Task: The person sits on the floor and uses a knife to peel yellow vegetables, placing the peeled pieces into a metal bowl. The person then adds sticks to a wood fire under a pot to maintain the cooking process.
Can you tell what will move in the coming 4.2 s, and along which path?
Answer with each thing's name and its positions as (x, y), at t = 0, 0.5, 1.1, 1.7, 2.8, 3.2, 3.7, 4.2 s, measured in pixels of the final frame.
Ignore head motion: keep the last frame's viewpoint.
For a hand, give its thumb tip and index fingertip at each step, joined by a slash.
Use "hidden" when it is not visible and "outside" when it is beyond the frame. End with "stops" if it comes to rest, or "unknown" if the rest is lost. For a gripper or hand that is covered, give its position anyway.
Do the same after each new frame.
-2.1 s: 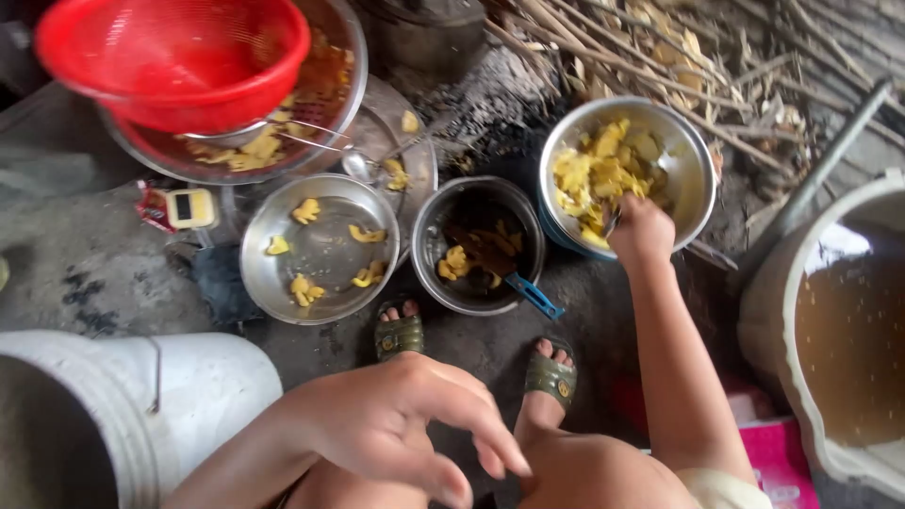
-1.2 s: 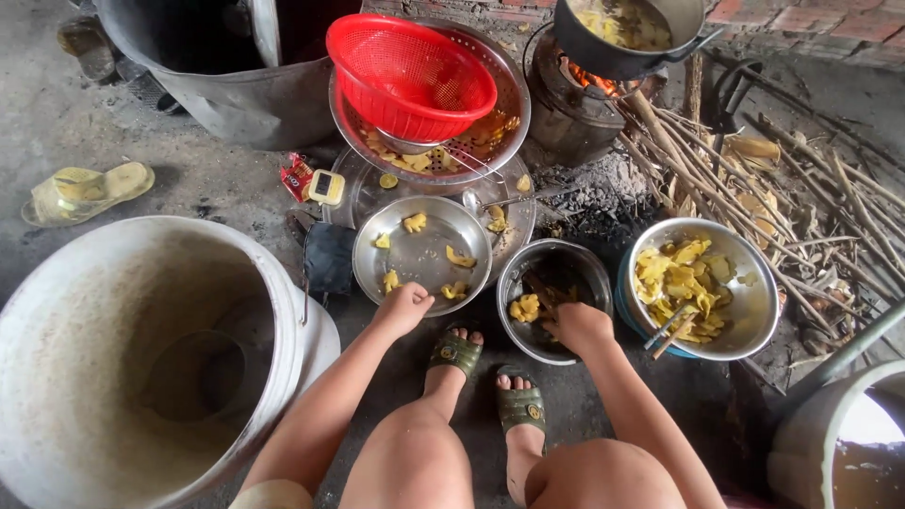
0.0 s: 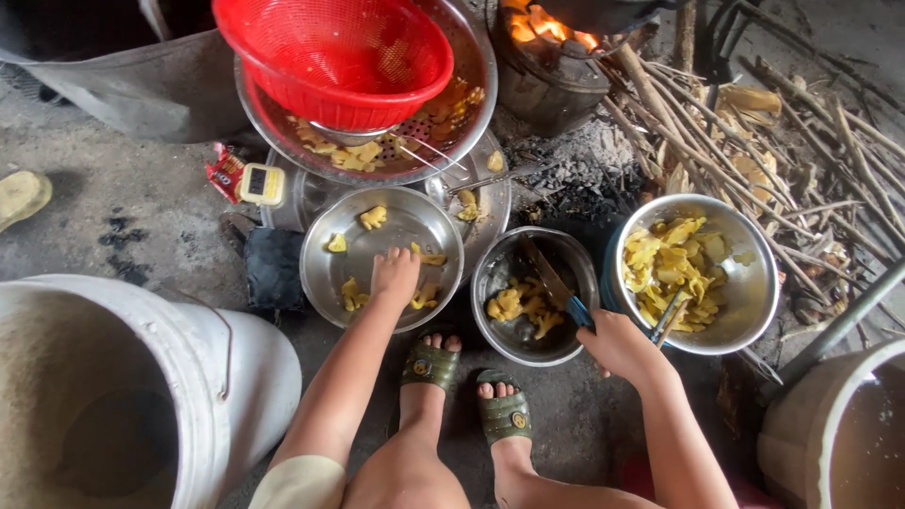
large knife with blue handle: (557, 287) (542, 258) (556, 246) (522, 235) (567, 255) (577, 225) (550, 226) (553, 222)
long curved piece of ginger: (430, 257) (434, 264) (446, 237) (500, 237) (507, 252) stops
left hand: (410, 264)/(412, 265) (417, 263)/(419, 264) (445, 251)/(442, 254) (484, 244)/(490, 250) (485, 252)/(491, 251) (487, 252)/(493, 249) (496, 260)/(497, 244) (491, 261)/(493, 244)
right hand: (579, 330)/(586, 344) (526, 304)/(535, 316) (538, 301)/(544, 301) (519, 280)/(522, 274) (544, 275)/(553, 278) (557, 270)/(562, 276) (544, 280)/(537, 277) (544, 274)/(542, 283)

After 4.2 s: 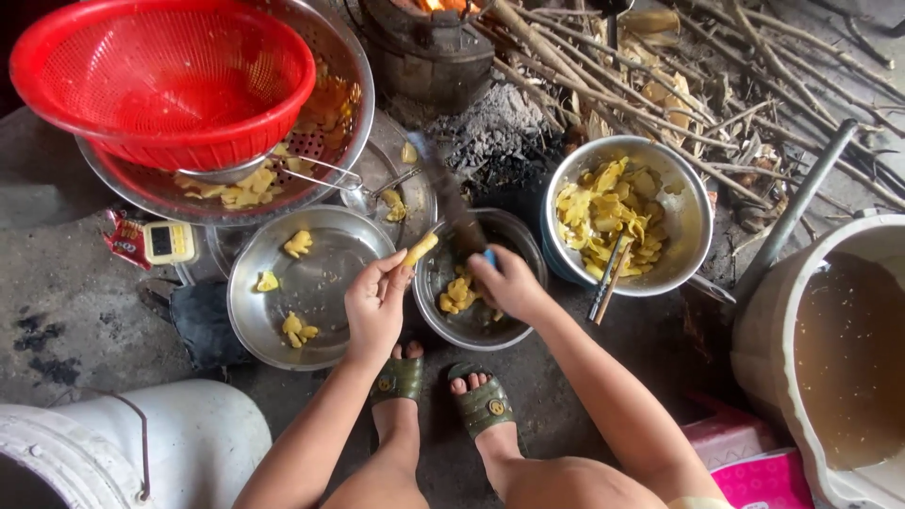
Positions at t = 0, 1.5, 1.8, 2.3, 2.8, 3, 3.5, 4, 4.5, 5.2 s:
large knife with blue handle: (457, 211) (449, 219) (425, 251) (446, 242) (478, 205) (449, 238) (432, 283) (424, 275) (433, 273) (429, 260)
long curved piece of ginger: (420, 250) (423, 269) (422, 265) (425, 273) (410, 262) (393, 253) (297, 248) (290, 253) (300, 254) (304, 236)
left hand: (406, 267)/(404, 249) (420, 287)/(415, 274) (419, 282)/(415, 269) (420, 290)/(415, 278) (407, 280)/(403, 267) (389, 271)/(385, 254) (286, 268)/(289, 253) (273, 278)/(270, 261) (282, 278)/(284, 264) (293, 265)/(298, 252)
right hand: (471, 262)/(473, 271) (462, 269)/(483, 267) (459, 286)/(462, 272) (466, 281)/(474, 267) (495, 255)/(493, 247) (486, 275)/(475, 258) (474, 299)/(481, 277) (478, 300)/(495, 276) (491, 293)/(509, 266) (480, 286)/(506, 262)

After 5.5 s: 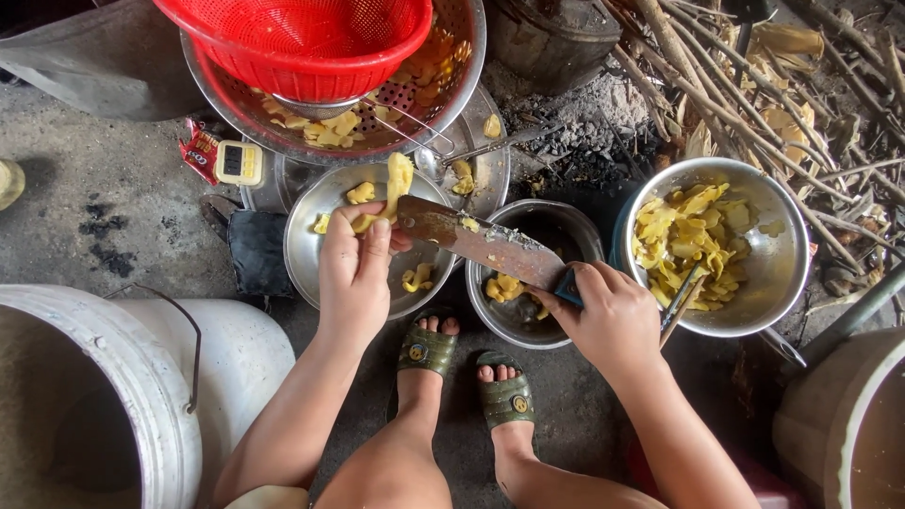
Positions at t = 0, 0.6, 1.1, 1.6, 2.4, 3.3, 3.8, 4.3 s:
long curved piece of ginger: (393, 192) (399, 206) (407, 208) (413, 200) (427, 208) (485, 239) (480, 251) (482, 242)
left hand: (378, 222)/(383, 208) (377, 230)/(383, 215) (383, 235)/(389, 220) (395, 231)/(403, 213) (404, 234)/(411, 216) (469, 263)/(465, 252) stops
right hand: (540, 290)/(575, 275) (551, 295)/(582, 277) (549, 297)/(579, 277) (548, 288)/(579, 274) (544, 297)/(566, 275) (529, 302)/(525, 338) (535, 286)/(534, 321) (532, 277)/(538, 315)

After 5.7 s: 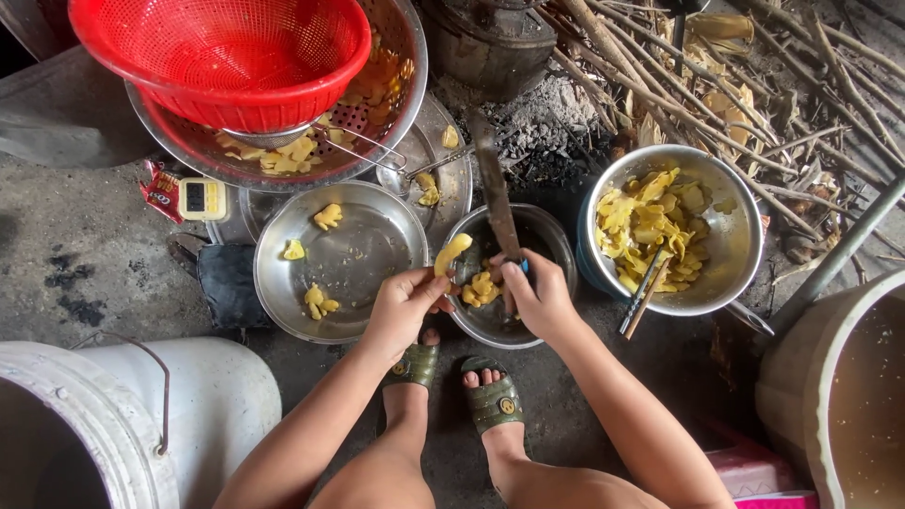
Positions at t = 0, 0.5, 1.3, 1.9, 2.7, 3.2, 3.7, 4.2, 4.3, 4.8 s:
large knife with blue handle: (498, 202) (473, 212) (466, 233) (476, 211) (456, 227) (453, 236) (453, 245) (529, 200) (522, 205) (518, 216)
long curved piece of ginger: (448, 254) (439, 249) (439, 254) (441, 260) (441, 262) (436, 267) (437, 268) (471, 280) (474, 281) (477, 263)
left hand: (447, 273)/(452, 273) (433, 273)/(438, 267) (435, 277)/(427, 265) (433, 280)/(429, 270) (437, 283)/(432, 277) (431, 287)/(426, 277) (431, 290)/(423, 278) (457, 299)/(456, 293) (457, 298)/(457, 298) (464, 308)/(464, 284)
right hand: (507, 263)/(498, 271) (492, 264)/(507, 281) (488, 278)/(502, 294) (501, 260)/(502, 284) (491, 269)/(499, 301) (494, 271)/(504, 301) (492, 279)/(500, 301) (524, 244)/(523, 260) (520, 249)/(520, 266) (518, 259)/(515, 280)

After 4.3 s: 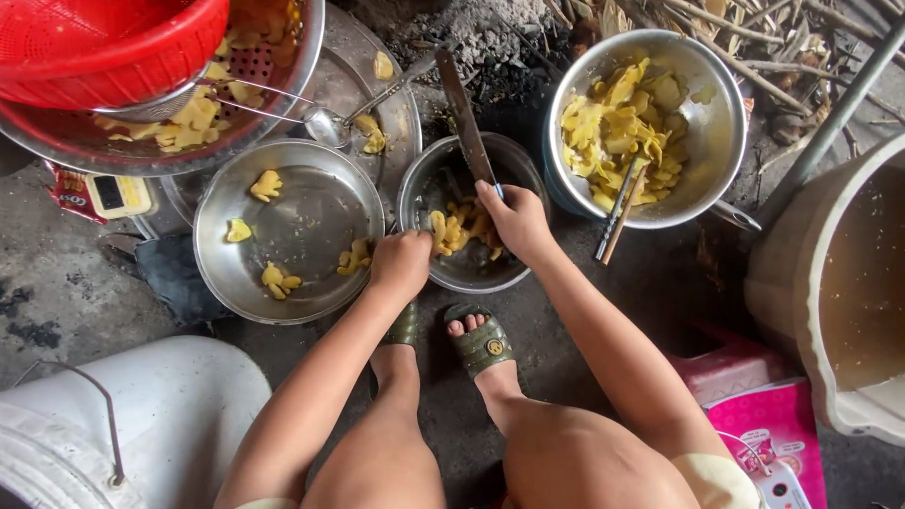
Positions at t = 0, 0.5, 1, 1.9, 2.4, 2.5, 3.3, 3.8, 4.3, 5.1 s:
large knife with blue handle: (470, 136) (467, 150) (456, 160) (474, 173) (461, 191) (460, 191) (471, 192) (490, 175) (496, 168) (506, 179)
long curved piece of ginger: (438, 229) (438, 208) stops
knobby piece of ginger: (280, 280) (280, 280) (280, 280) (280, 280) (295, 281) (308, 279) (420, 219) hidden hidden (454, 197)
left hand: (423, 250)/(423, 250) (432, 259)/(429, 233) (330, 255)/(312, 245) (325, 283)/(294, 268) (297, 282)/(292, 275) (311, 287)/(292, 275) (427, 232)/(424, 209) (449, 209)/(452, 194) (453, 202)/(455, 193) (460, 208)/(453, 187)
right hand: (475, 187)/(481, 205) (473, 199)/(477, 222) (447, 194)/(436, 213) (470, 219)/(468, 235) (464, 230)/(471, 256) (462, 230)/(469, 256) (478, 228)/(493, 212) (501, 217)/(513, 203) (501, 209)/(513, 198) (504, 215)/(511, 211)

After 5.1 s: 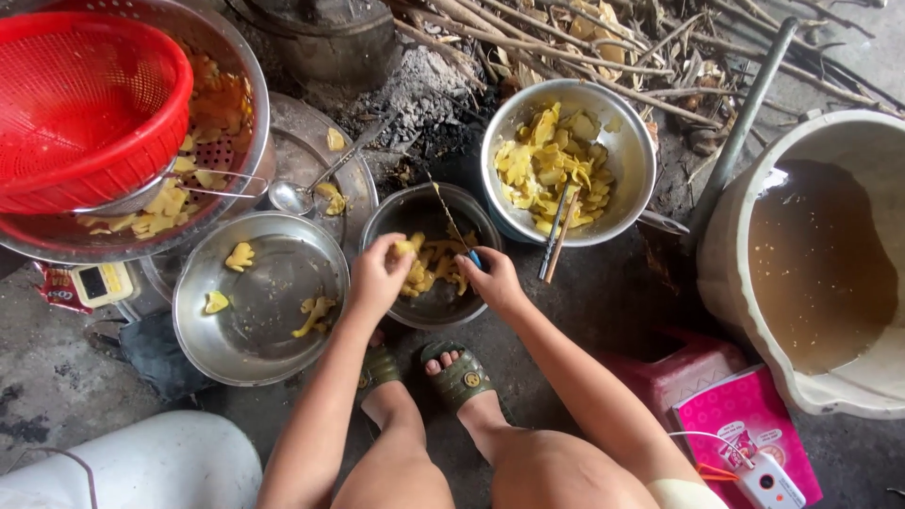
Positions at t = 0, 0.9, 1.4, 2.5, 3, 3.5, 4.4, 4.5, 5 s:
large knife with blue handle: (454, 226) (370, 251) (354, 254) (353, 226) (387, 202) (333, 298) (328, 307) (328, 311) (327, 316)
knobby piece of ginger: (406, 249) (354, 282) (340, 287) (340, 259) (334, 274) (352, 284) (352, 272) stops
left hand: (413, 258)/(405, 240) (366, 293)/(346, 268) (353, 296)/(335, 277) (350, 265)/(333, 246) (317, 279)/(306, 232) (343, 295)/(351, 263) (345, 292)/(346, 270) (346, 294)/(346, 272) (341, 296)/(341, 281)
right hand: (456, 258)/(464, 254) (406, 301)/(402, 286) (399, 303)/(403, 291) (399, 266)/(406, 275) (417, 266)/(410, 257) (396, 307)/(393, 287) (393, 320)/(389, 276) (396, 329)/(388, 276) (395, 320)/(381, 273)

